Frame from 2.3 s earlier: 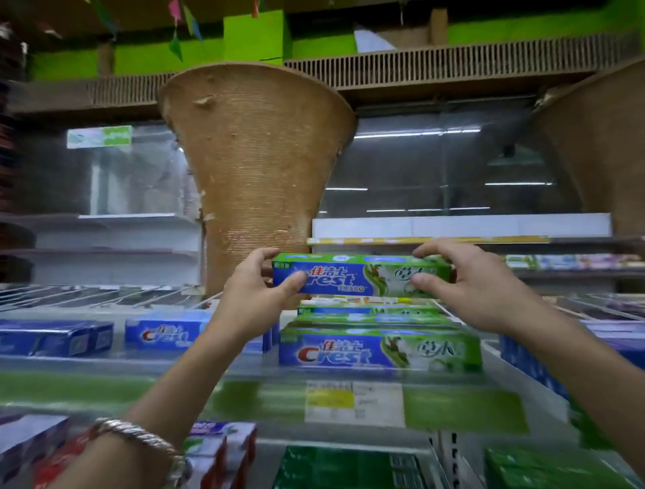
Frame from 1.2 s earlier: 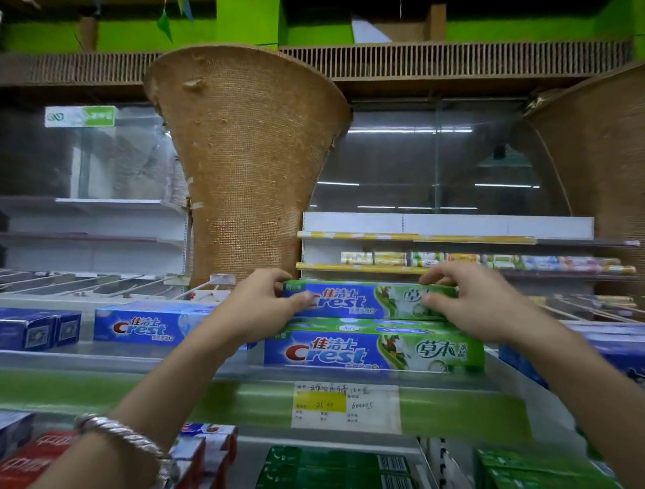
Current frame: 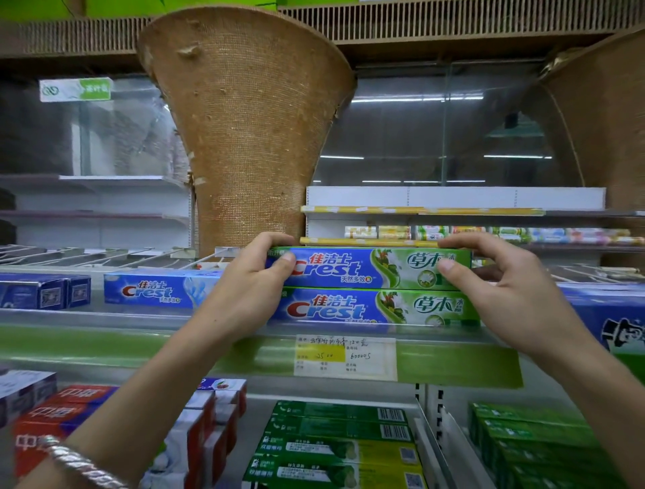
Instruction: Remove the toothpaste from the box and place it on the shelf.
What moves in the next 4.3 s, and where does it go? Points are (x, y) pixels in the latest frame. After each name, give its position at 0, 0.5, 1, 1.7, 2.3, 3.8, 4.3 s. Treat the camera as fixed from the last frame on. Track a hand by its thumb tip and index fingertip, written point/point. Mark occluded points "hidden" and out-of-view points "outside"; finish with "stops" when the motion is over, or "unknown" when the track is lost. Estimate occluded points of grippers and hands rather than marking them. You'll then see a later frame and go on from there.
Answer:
left hand: (290, 243)/(300, 236) (323, 245)/(308, 244) (304, 214)/(291, 206) unknown
right hand: (439, 260)/(431, 241) (432, 245)/(427, 244) (453, 223)/(465, 196) unknown

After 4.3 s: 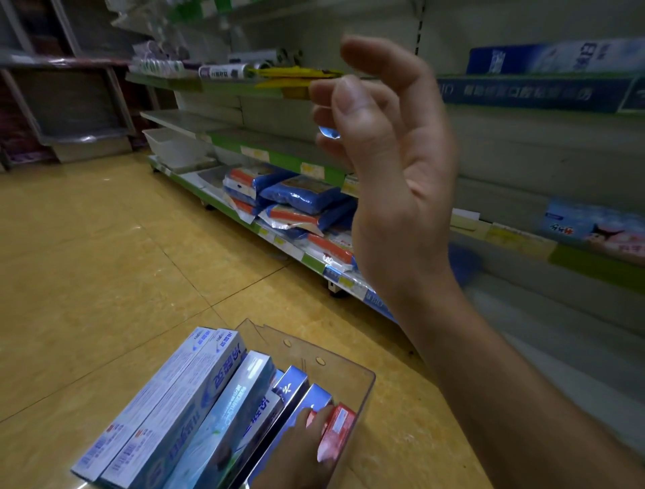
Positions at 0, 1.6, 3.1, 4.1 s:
red Zhonghua toothpaste box: (334, 434) (283, 268) hidden hidden
left hand: (341, 455)/(337, 397) (243, 269)/(200, 215) unknown
right hand: (338, 91)/(343, 56) (242, 305)/(254, 276) unknown

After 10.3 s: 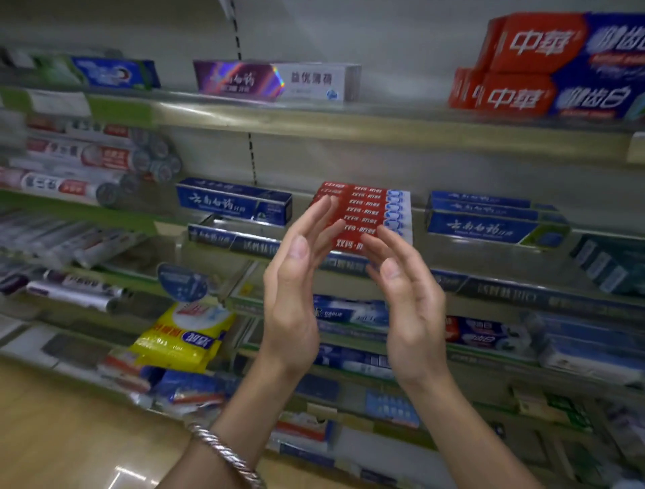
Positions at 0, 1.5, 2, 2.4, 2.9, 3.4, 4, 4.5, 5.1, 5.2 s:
left hand: (301, 238)/(328, 198) outside outside outside outside outside outside outside outside outside
right hand: (384, 263)/(375, 224) outside outside outside outside outside outside outside outside outside

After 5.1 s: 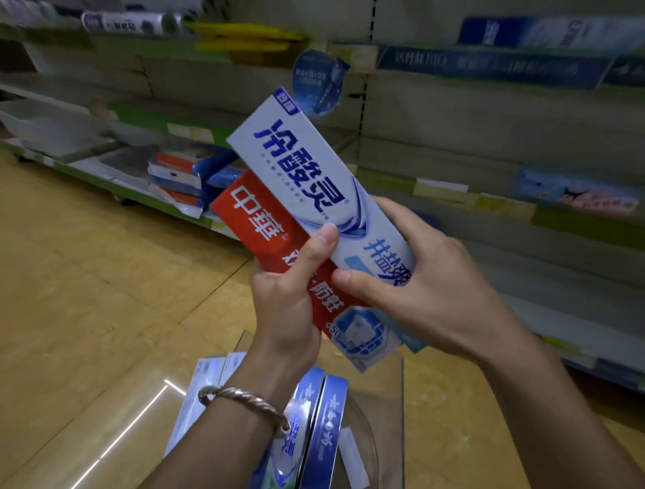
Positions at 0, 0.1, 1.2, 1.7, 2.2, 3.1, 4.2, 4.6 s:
red Zhonghua toothpaste box: (302, 272) (319, 209) hidden hidden outside outside outside outside
white and light blue Lengsuanling toothpaste box: (328, 217) (354, 112) hidden hidden hidden hidden hidden hidden
left hand: (337, 233)/(324, 208) (360, 165)/(344, 142) unknown
right hand: (334, 274)/(352, 193) (363, 193)/(379, 120) unknown

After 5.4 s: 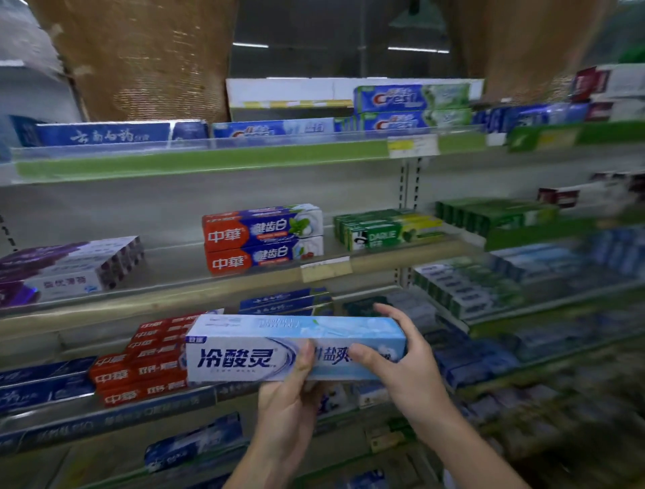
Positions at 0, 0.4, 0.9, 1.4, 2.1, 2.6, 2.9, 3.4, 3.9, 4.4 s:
white and light blue Lengsuanling toothpaste box: (296, 348) (403, 334) (535, 278) (517, 247) outside outside outside (622, 252) (572, 275) (586, 264)
left hand: (318, 342)/(311, 327) (357, 328)/(329, 306) (474, 284)/(450, 279) (432, 248)/(404, 224) (572, 229)/(520, 218) outside outside (601, 264)/(559, 246) (545, 281)/(539, 273) (566, 263)/(547, 254)
right hand: (350, 348)/(367, 305) (473, 337)/(478, 291) (608, 257)/(580, 219) (588, 213)/(573, 184) outside outside outside outside (593, 266)/(590, 264) (596, 255)/(595, 244)

